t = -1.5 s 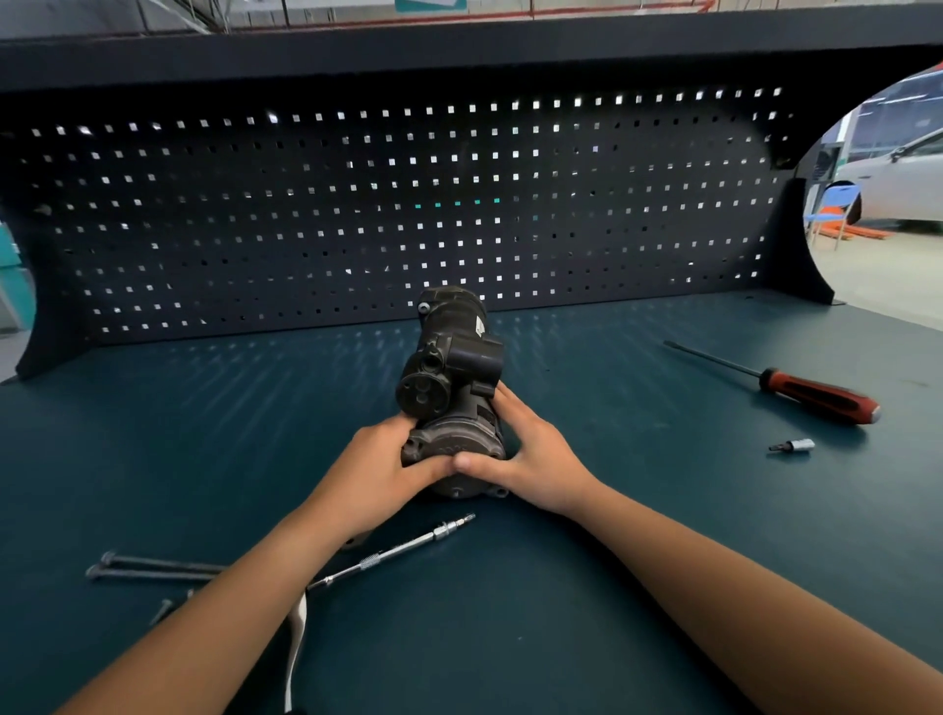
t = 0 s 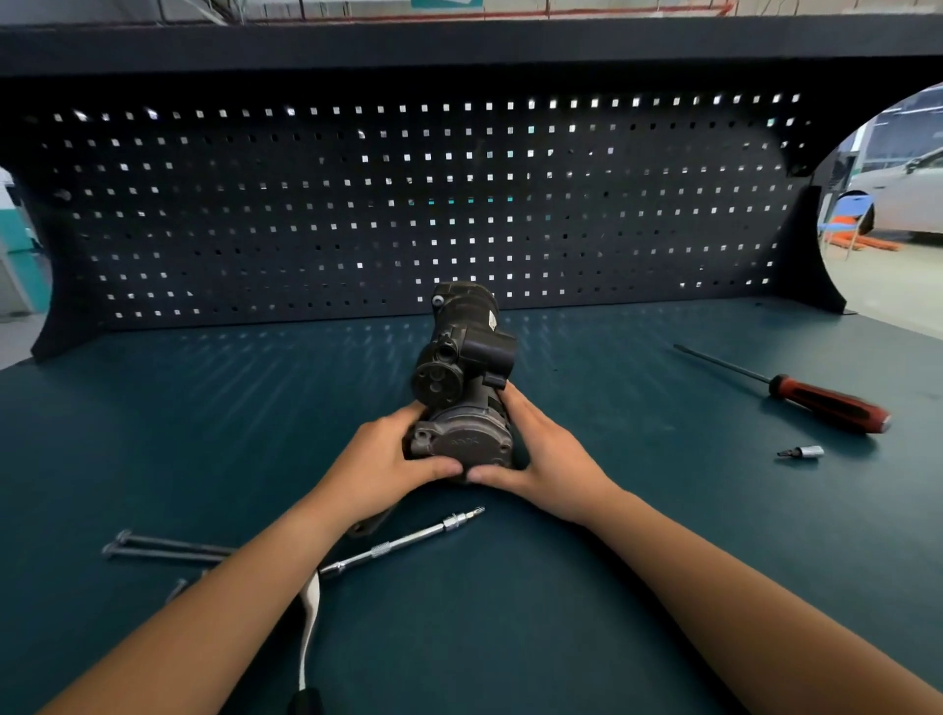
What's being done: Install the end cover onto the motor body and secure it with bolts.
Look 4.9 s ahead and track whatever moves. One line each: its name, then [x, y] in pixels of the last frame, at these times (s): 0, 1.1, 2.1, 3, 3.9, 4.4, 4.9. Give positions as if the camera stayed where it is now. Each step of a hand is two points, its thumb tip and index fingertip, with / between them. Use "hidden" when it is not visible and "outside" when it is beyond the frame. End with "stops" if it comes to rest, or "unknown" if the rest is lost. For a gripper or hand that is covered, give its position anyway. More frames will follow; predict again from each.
left hand: [459, 462]/[455, 407] [459, 460]/[449, 403] [464, 476]/[450, 389] [448, 453]/[443, 391] [429, 460]/[428, 418] [280, 440]/[294, 416] [186, 630]/[171, 603]
right hand: [462, 474]/[490, 371] [467, 471]/[498, 380] [465, 477]/[496, 374] [490, 477]/[502, 394] [495, 476]/[500, 405] [495, 476]/[504, 406] [521, 474]/[517, 406]

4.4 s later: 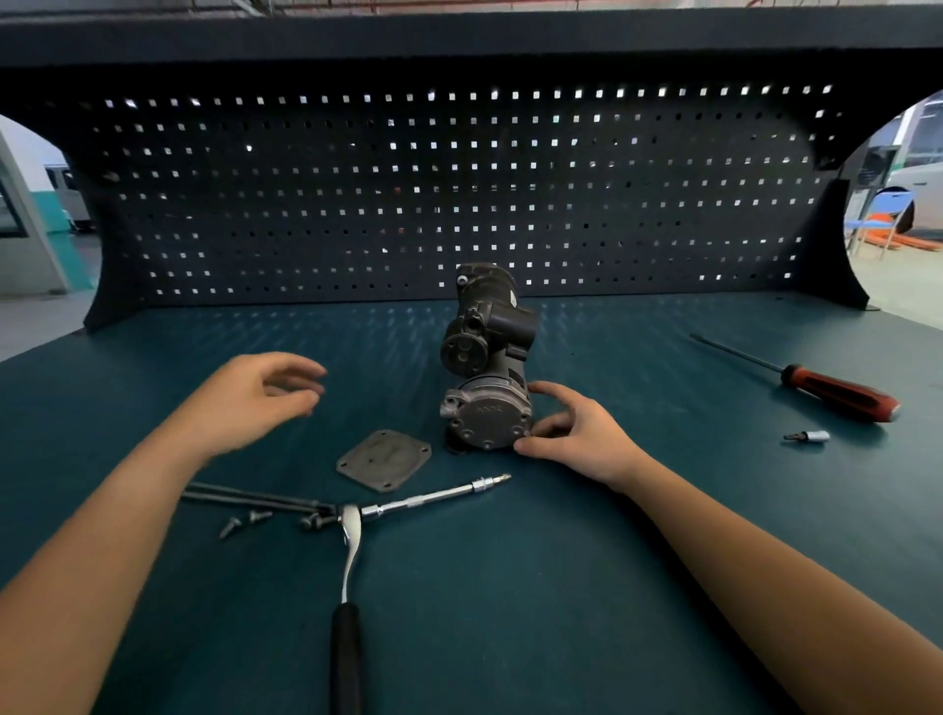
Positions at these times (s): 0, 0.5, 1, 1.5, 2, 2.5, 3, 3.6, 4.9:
long through bolt: [253, 495] [253, 495] [255, 495] [244, 500] [263, 413] [340, 453] [356, 469] [383, 455] [433, 358]
left hand: [318, 401]/[330, 380] [238, 559]/[226, 534] [174, 482]/[222, 452] [194, 500]/[200, 492] [213, 442]/[220, 466] [321, 462]/[363, 428] [392, 511]/[412, 481] [405, 508]/[433, 468] [461, 420]/[465, 418]
right hand: [511, 444]/[521, 382] [535, 444]/[533, 383] [564, 434]/[563, 384] [558, 433]/[550, 403] [553, 427]/[546, 409] [524, 319]/[554, 286] [454, 307]/[460, 286] [457, 304]/[465, 280] [466, 302]/[474, 272]

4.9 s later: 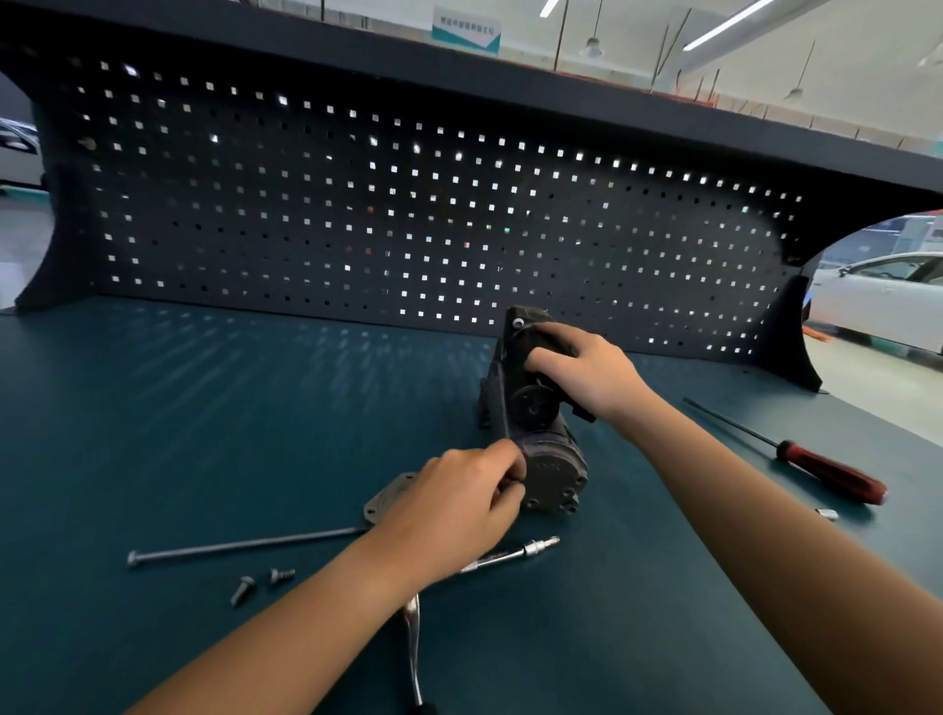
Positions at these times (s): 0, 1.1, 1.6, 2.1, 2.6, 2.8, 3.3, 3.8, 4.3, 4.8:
long through bolt: [502, 408] [507, 411] [504, 413] [490, 406] [498, 408] [498, 409] [498, 408] [498, 409] [498, 408] [491, 390]
left hand: [525, 478]/[526, 476] [518, 449]/[519, 442] [516, 453]/[514, 452] [520, 449]/[514, 445] [514, 445]/[516, 442] [514, 445]/[516, 442] [515, 445]/[517, 439] [514, 445]/[516, 439] [514, 443]/[515, 438] [518, 445]/[501, 428]

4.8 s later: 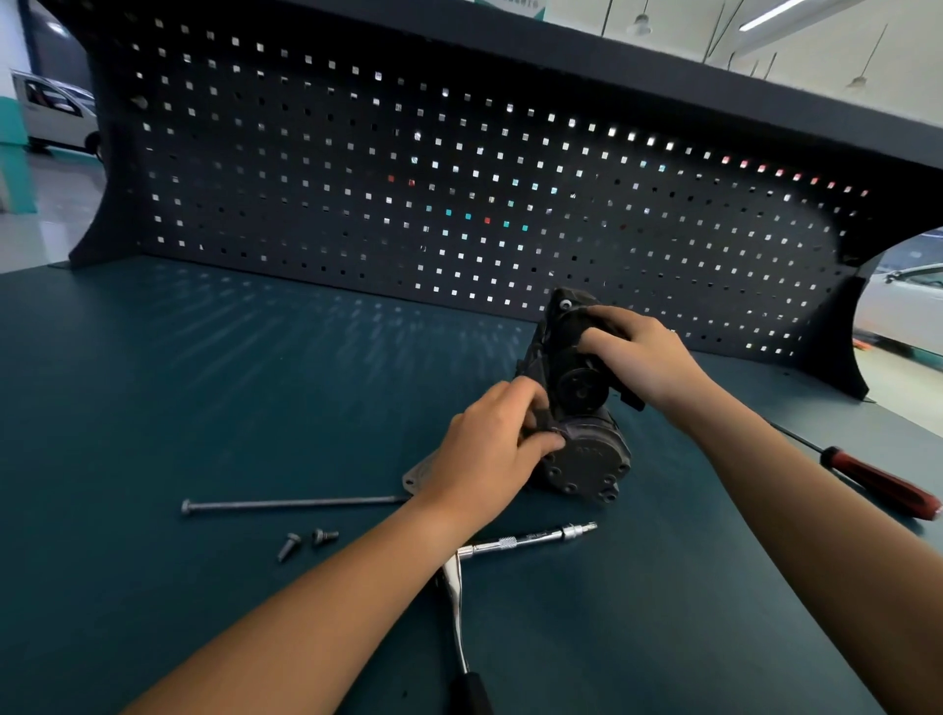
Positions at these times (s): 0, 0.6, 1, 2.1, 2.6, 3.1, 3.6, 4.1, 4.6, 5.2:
long through bolt: [539, 370] [545, 392] [551, 437] stops
long through bolt: [296, 503] [296, 503] [296, 503] hidden hidden [701, 582] [668, 577] [667, 580] [656, 582] [659, 579]
left hand: [564, 427]/[547, 408] [556, 442]/[540, 434] [289, 500]/[311, 485] unknown
right hand: [580, 330]/[576, 301] [595, 320]/[593, 303] [656, 481]/[652, 458] [626, 532]/[601, 515] [632, 512]/[605, 503] [633, 515]/[595, 506] [631, 521]/[585, 505] [633, 525]/[590, 513] stops

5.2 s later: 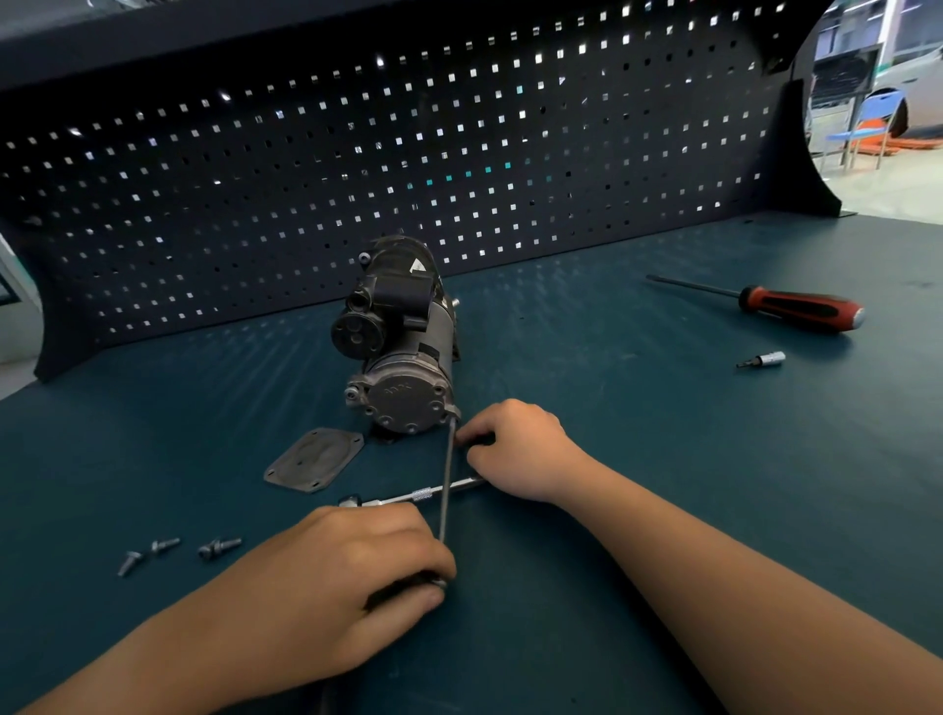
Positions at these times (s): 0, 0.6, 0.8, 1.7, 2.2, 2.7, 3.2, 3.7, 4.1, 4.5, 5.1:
long through bolt: [446, 491] [448, 443] [453, 416] [461, 384] [455, 379] [455, 383] [455, 383] [454, 381] [455, 383] [457, 384] [447, 411]
left hand: [447, 610]/[454, 606] [456, 508]/[466, 496] [462, 479]/[463, 473] [459, 421]/[454, 414] [466, 421]/[458, 418] [456, 431]/[456, 430] [455, 428]/[458, 422] [459, 418]/[463, 410] [440, 450]/[427, 417] [437, 450]/[424, 434] [386, 624]/[298, 579]
right hand: [478, 446]/[443, 449] [472, 438]/[447, 432] [472, 435]/[448, 434] [476, 417]/[460, 417] [457, 357]/[474, 377] [458, 361]/[476, 379] [460, 359]/[473, 381] [464, 358]/[473, 375] [462, 358]/[468, 379] [465, 363]/[458, 362] [497, 329]/[491, 312]

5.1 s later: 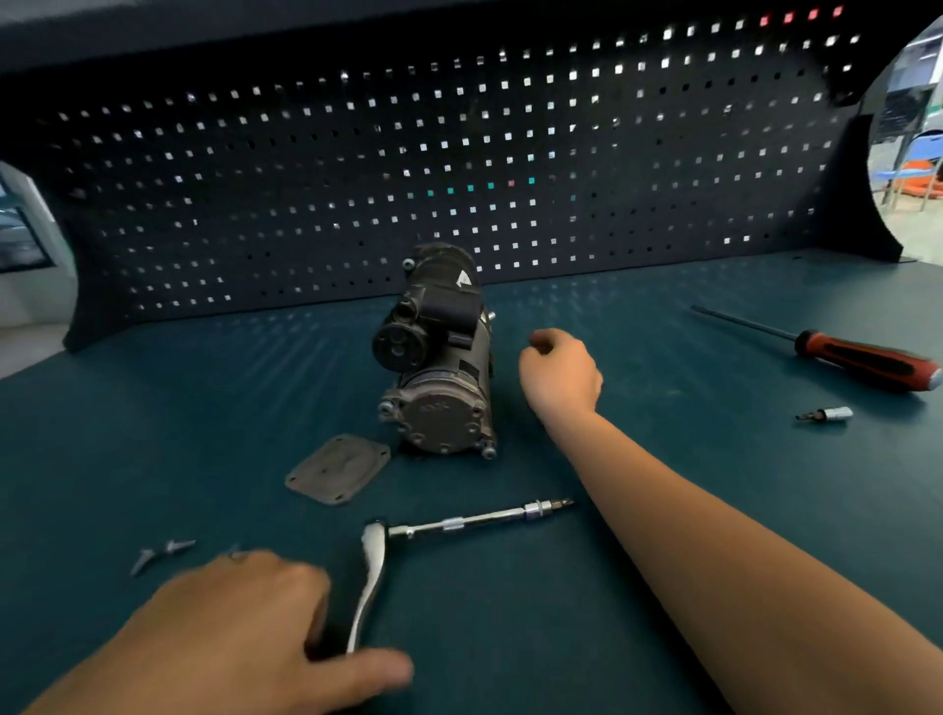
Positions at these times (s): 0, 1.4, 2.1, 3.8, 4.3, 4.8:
black-handled ratchet wrench with extension: [371, 582] [300, 592] [297, 578] [381, 577] [323, 563] [326, 568]
left hand: [417, 689]/[313, 607] outside/[91, 568] [14, 578]/[90, 552] [378, 652]/[414, 575] unknown
right hand: [536, 350]/[530, 330] [359, 464]/[322, 479] [355, 451]/[330, 466] unknown

